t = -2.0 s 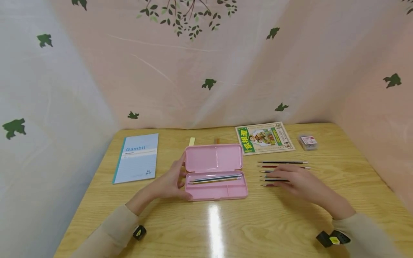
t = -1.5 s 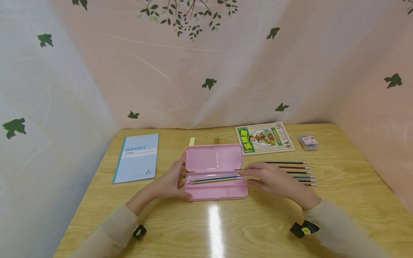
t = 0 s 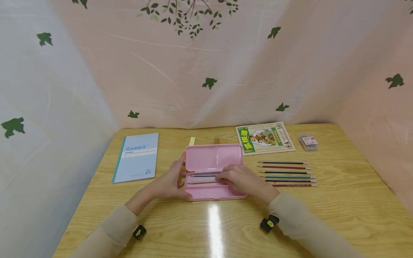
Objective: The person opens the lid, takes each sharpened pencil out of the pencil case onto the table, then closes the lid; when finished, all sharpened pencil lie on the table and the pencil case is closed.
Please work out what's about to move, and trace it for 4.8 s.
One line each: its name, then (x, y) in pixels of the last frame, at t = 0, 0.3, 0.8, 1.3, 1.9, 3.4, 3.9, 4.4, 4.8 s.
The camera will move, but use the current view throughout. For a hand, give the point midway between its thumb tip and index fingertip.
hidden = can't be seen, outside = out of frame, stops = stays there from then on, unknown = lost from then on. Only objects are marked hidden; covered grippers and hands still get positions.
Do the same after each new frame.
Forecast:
yellow pencil: (214, 181) (214, 182) (214, 182) (214, 181) (213, 182) (285, 187) stops
right hand: (220, 181) (219, 181) (219, 181) (220, 180) (220, 181) (290, 188) (295, 190) stops

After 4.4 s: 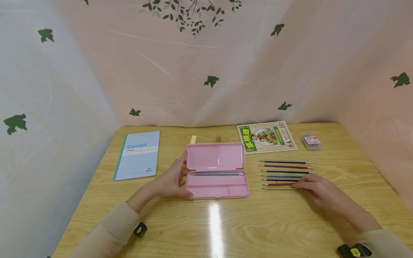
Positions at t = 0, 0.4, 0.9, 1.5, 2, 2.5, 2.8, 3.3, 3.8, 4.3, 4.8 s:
right hand: (297, 190) (297, 190) (296, 189) (283, 180) (246, 176) (228, 177) (225, 178) stops

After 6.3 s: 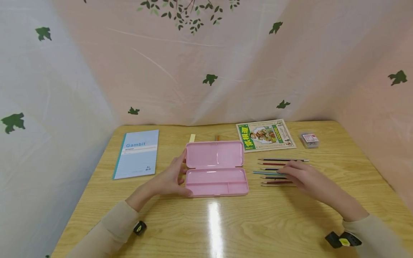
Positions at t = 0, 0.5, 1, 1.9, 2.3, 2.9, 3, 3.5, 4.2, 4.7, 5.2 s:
pink plastic pencil case: (216, 170) (216, 170) (216, 170) (216, 170) (216, 170) (216, 170) (216, 170) (216, 170) (216, 176) (216, 181) (216, 181)
blue pencil: (278, 174) (287, 186) (288, 189) (287, 189) (288, 189) (292, 189) stops
left hand: (191, 170) (191, 169) (191, 169) (191, 169) (191, 170) (190, 168) (190, 168) (189, 169) (193, 173) (196, 182) (197, 182)
right hand: (280, 174) (293, 186) (297, 191) (298, 191) (296, 188) (274, 161) (269, 158) (248, 152) (248, 158) (240, 174) (239, 177)

